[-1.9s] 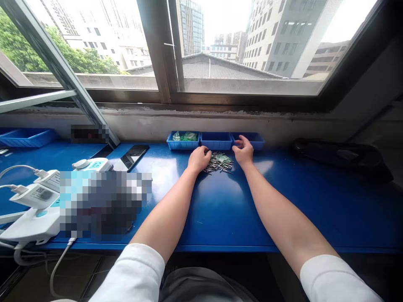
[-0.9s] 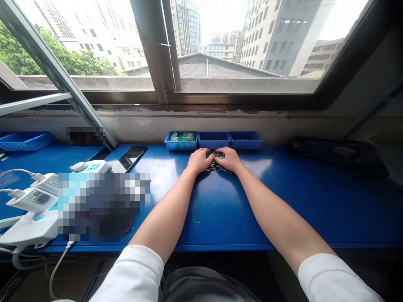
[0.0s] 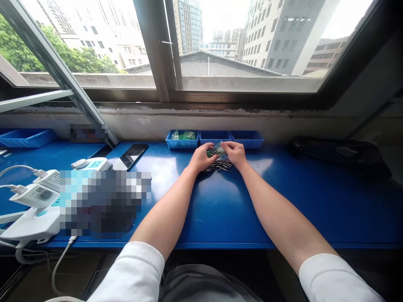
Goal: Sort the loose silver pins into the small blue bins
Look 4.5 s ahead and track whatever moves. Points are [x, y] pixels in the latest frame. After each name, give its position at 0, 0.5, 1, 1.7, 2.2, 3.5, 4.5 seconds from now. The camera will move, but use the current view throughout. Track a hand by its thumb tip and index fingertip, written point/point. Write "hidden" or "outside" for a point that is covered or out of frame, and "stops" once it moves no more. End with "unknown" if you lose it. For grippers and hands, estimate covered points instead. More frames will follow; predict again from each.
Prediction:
small green circuit board: [219, 148] [217, 144] [215, 140] [178, 136] [178, 134] hidden hidden
left hand: [218, 156]/[215, 146] [213, 150]/[212, 143] [215, 149]/[215, 147] [195, 146]/[185, 134] [194, 147]/[182, 136] [216, 158]/[212, 151] [215, 154]/[215, 147]
right hand: [222, 143]/[220, 146] [218, 148]/[222, 143] [217, 150]/[221, 139] [220, 152]/[218, 146] [221, 153]/[218, 146] [218, 155]/[216, 154] [219, 150]/[219, 153]

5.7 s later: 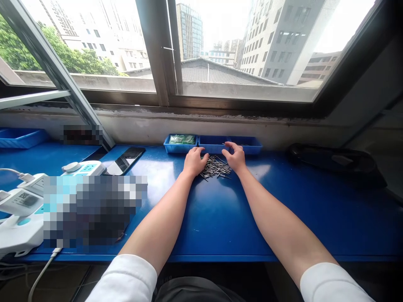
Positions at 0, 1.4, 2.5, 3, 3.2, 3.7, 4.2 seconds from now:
left hand: [208, 154]/[206, 149] [212, 160]/[210, 155] [211, 159]/[210, 153] [211, 157]/[214, 157] [213, 156]/[215, 156] [213, 155]/[214, 154] [210, 157]/[209, 157]
right hand: [224, 150]/[224, 144] [223, 157]/[221, 155] [223, 160]/[221, 162] [214, 161]/[214, 160] [216, 157]/[214, 159] [216, 156]/[215, 154] [220, 156]/[222, 144]

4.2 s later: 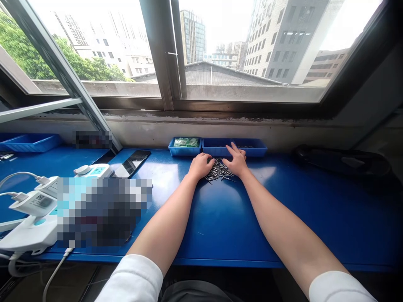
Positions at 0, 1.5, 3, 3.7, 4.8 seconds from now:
right hand: [224, 159]/[226, 146] [223, 161]/[218, 158] [220, 158]/[220, 157] [222, 159]/[225, 145] [223, 163]/[224, 166]

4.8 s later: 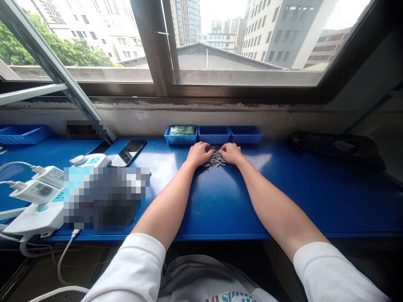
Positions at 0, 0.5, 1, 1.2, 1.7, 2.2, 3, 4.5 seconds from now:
left hand: [212, 150]/[211, 147] [213, 149]/[216, 147] [212, 146]/[214, 147] [212, 146]/[214, 147] [211, 142]/[213, 144] [208, 145]/[209, 143] [211, 150]/[209, 147] [209, 142]/[208, 141]
right hand: [219, 150]/[220, 153] [215, 146]/[215, 149] [215, 147]/[215, 147] [215, 146]/[215, 146] [219, 143]/[217, 141] [217, 146]/[222, 133] [220, 149]/[219, 151] [221, 142]/[220, 135]

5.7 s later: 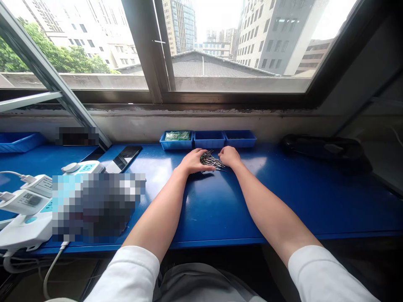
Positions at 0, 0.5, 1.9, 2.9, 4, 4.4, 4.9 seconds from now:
left hand: [214, 169]/[208, 151] [220, 172]/[213, 151] [212, 151]/[213, 152] [201, 147]/[200, 147] [205, 151]/[203, 150] [205, 151]/[204, 150] [207, 150]/[206, 149]
right hand: [219, 155]/[220, 157] [219, 144]/[217, 148] [213, 144]/[213, 147] [213, 148]/[218, 137] [214, 154]/[214, 154] [212, 158]/[212, 157] [213, 151]/[214, 156]

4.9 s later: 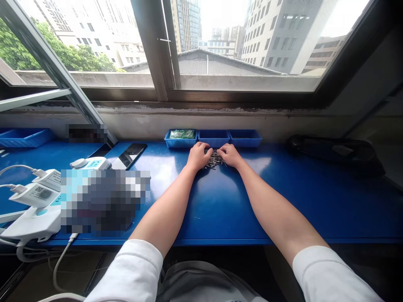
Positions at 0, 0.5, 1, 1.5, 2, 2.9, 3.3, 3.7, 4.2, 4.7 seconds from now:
right hand: [218, 150]/[218, 155] [220, 142]/[221, 154] [225, 141]/[222, 142] [231, 144]/[235, 134] [227, 147]/[225, 146] [215, 155]/[210, 153] [214, 155]/[213, 156] [215, 154]/[214, 156] [215, 152]/[215, 155] [220, 145]/[221, 152]

